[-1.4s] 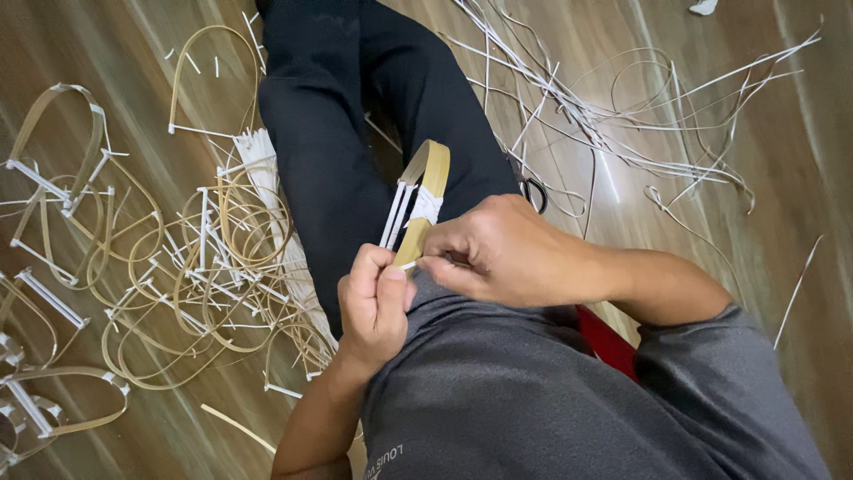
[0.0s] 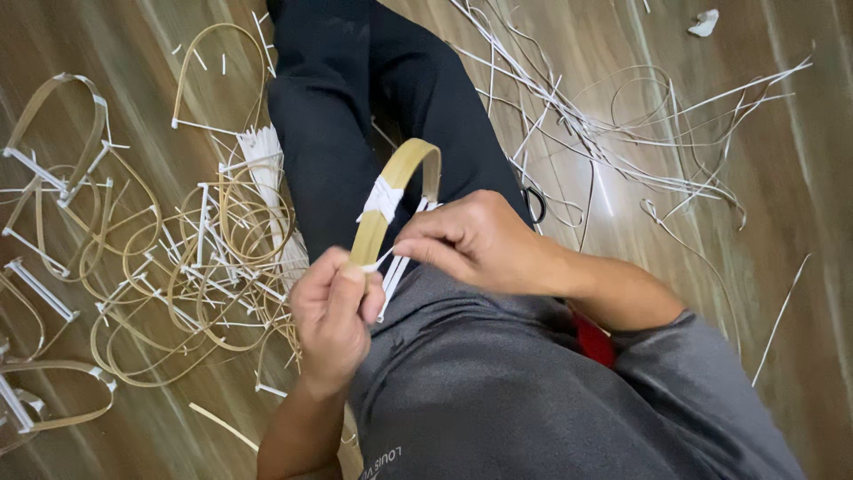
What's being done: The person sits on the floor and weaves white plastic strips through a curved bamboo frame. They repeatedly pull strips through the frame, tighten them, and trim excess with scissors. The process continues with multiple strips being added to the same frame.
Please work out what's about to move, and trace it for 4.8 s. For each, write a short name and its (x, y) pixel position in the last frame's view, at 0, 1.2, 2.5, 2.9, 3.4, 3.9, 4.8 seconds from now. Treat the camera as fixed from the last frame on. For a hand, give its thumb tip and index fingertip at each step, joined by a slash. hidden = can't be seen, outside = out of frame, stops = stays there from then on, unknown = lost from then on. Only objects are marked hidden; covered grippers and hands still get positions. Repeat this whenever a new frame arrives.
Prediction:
curved bamboo frame with white bindings: (396, 213) (394, 191) (182, 168) (354, 181) (436, 227) (352, 168) (232, 149)
white plastic weaving strip: (382, 259) (365, 273) (364, 199) (366, 258) (339, 256) (325, 239) (410, 218)
left hand: (352, 266)/(370, 289) (423, 285)/(430, 287) (169, 219)/(184, 244) (340, 254)/(334, 267) (388, 285)/(405, 288) (381, 249)/(386, 238) (344, 201)/(338, 197)
right hand: (406, 250)/(397, 244) (399, 301)/(370, 260) (573, 284)/(521, 208) (387, 280)/(373, 250) (340, 243)/(331, 228) (418, 290)/(403, 220) (443, 253)/(428, 213)

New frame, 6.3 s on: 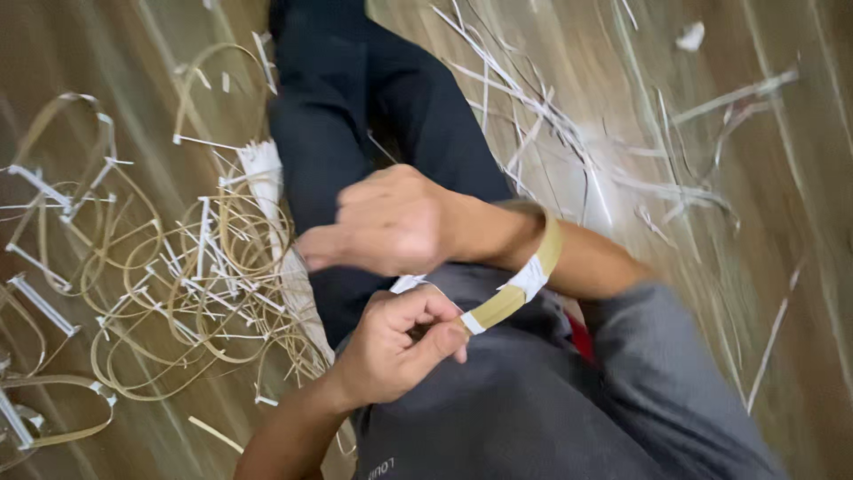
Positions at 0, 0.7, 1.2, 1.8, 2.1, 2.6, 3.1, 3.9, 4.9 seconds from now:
curved bamboo frame with white bindings: (513, 280) (437, 230) (335, 183) (340, 174) (280, 185) (415, 229) (356, 191) (332, 223) (279, 268)
white plastic weaving strip: (437, 288) (343, 251) (394, 335) (403, 262) (348, 233) (373, 283) (301, 265) (376, 287) (180, 272)
left hand: (459, 329)/(456, 332) (412, 292)/(421, 291) (407, 261)/(392, 240) (303, 243)/(321, 266) (247, 248)/(265, 265) (362, 299)/(372, 312) (352, 273)/(371, 273) (291, 274)/(318, 272) (185, 273)/(207, 277)
right hand: (326, 268)/(319, 249) (337, 199)/(327, 162) (384, 295)/(352, 267) (400, 255)/(382, 237) (434, 202)/(422, 158) (359, 250)/(358, 235) (372, 225)/(367, 191) (391, 305)/(361, 293) (414, 288)/(390, 263)

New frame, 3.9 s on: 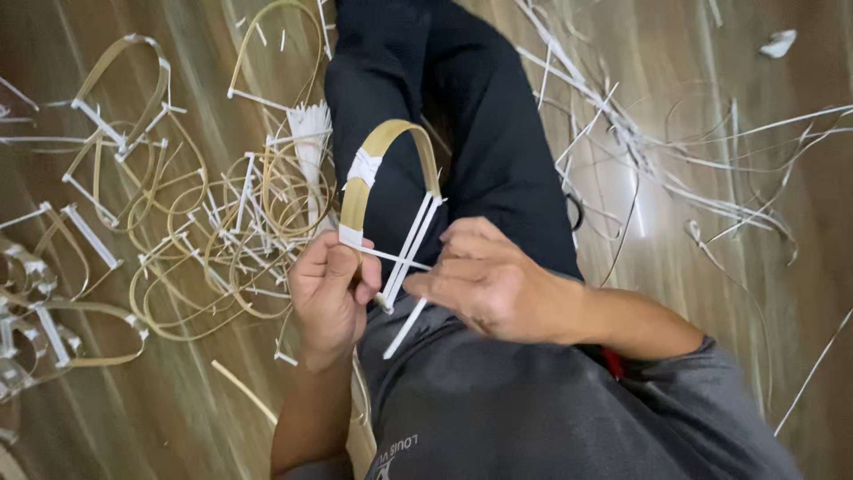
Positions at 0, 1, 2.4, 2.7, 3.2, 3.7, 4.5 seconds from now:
curved bamboo frame with white bindings: (384, 200) (322, 236) (364, 302) (362, 302) (353, 299) (353, 299) (353, 292)
white plastic weaving strip: (420, 269) (231, 227) (434, 325) (378, 243) (392, 220) (393, 236) (395, 234)
left hand: (339, 245)/(364, 246) (236, 228)/(255, 235) (408, 295)/(413, 282) (382, 258)/(382, 246) (397, 234)/(392, 217) (391, 238)/(388, 234) (390, 216)/(381, 203)
right hand: (434, 289)/(408, 273) (461, 276)/(441, 248) (403, 227)/(380, 215) (405, 229)/(381, 217) (404, 228)/(380, 210) (406, 228)/(381, 210) (409, 224)/(387, 197)

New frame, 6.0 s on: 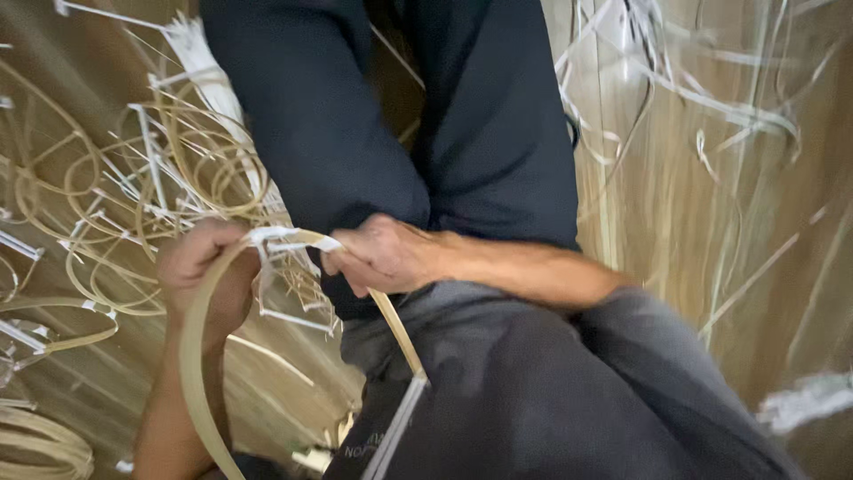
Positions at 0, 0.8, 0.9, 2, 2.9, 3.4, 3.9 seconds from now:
curved bamboo frame with white bindings: (293, 340) (156, 370) (101, 331) (134, 168) outside outside (233, 167)
white plastic weaving strip: (324, 244) hidden hidden (123, 240) (144, 258) (80, 196) (174, 232)
black-handled scissors: (572, 131) (572, 131) (572, 131) hidden outside (423, 154) (282, 181)
long bent white plastic strip: hidden hidden hidden outside (179, 243) (362, 161) (377, 126)
left hand: (245, 239)/(246, 246) (65, 333)/(95, 319) outside/(7, 349) (132, 253)/(139, 234) (151, 250)/(130, 230) (98, 201)/(68, 141) (174, 265)/(191, 216)
right hand: (331, 259)/(331, 268) (466, 111)/(457, 87) (571, 26)/(554, 14) (482, 141)/(473, 102) (723, 49)/outside (444, 195)/(444, 136) (323, 202)/(316, 159)

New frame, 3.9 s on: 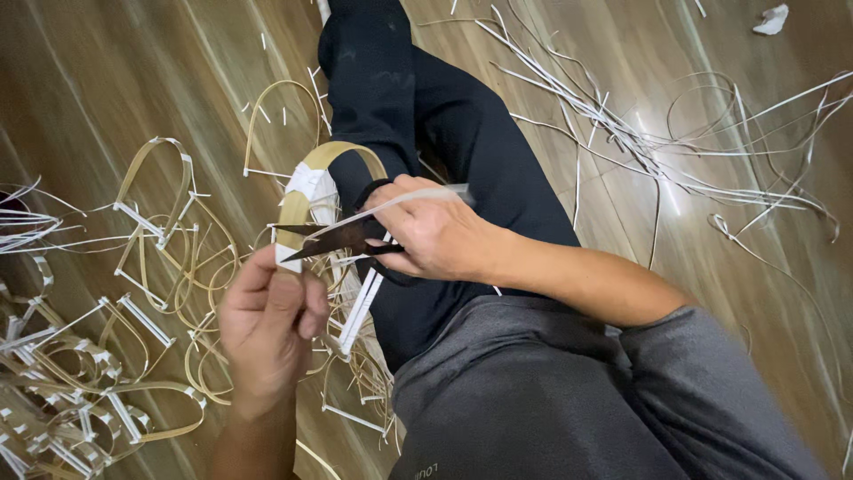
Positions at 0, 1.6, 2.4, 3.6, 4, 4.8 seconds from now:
curved bamboo frame with white bindings: (327, 220) (338, 216) (262, 201) (479, 342) (466, 336) (481, 362)
white plastic weaving strip: (288, 257) (300, 239) hidden hidden hidden hidden
black-handled scissors: (353, 233) (403, 234) (572, 135) hidden hidden (584, 196)
long bent white plastic strip: (413, 197) (365, 266) (365, 266) (325, 256) (370, 158) hidden
left hand: (283, 277)/(298, 251) (303, 266)/(291, 215) (307, 356)/(289, 334) (434, 411)/(449, 413) (417, 401)/(439, 408) (408, 408)/(421, 414)
right hand: (378, 253)/(375, 217) (403, 258)/(425, 238) (482, 128)/(494, 92) (386, 274)/(337, 245) (464, 119)/(450, 108) (608, 130)/(619, 115)

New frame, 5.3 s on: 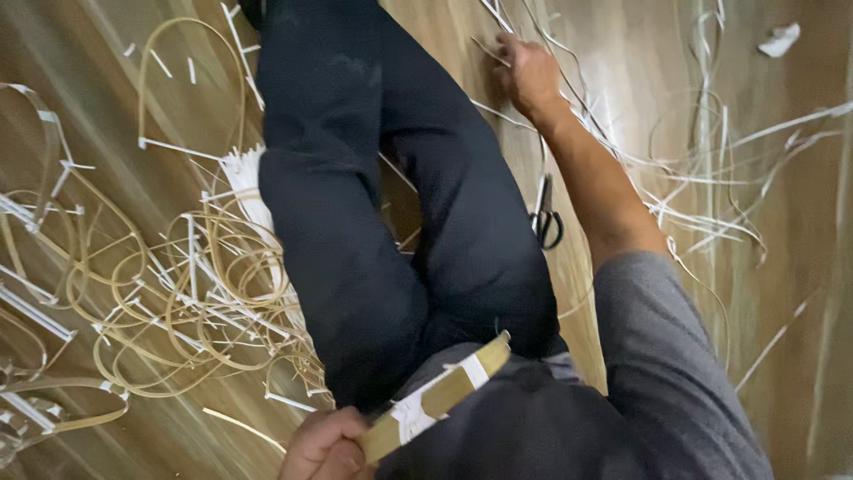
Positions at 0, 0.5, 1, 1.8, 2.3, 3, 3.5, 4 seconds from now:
curved bamboo frame with white bindings: (429, 397) (432, 403) (205, 460) (260, 372) (280, 357) (307, 359) (315, 397) (405, 384)
long white plastic strip: hidden hidden hidden (544, 377) (536, 381) (544, 377) (522, 361) (534, 368)
left hand: (354, 442)/(365, 454) (352, 441)/(356, 451) outside (284, 438)/(292, 433) (296, 431)/(297, 413) (308, 433)/(323, 436) (288, 479)/(311, 475) (326, 436)/(357, 433)
right hand: (478, 50)/(477, 1) (504, 42)/(508, 25) unknown

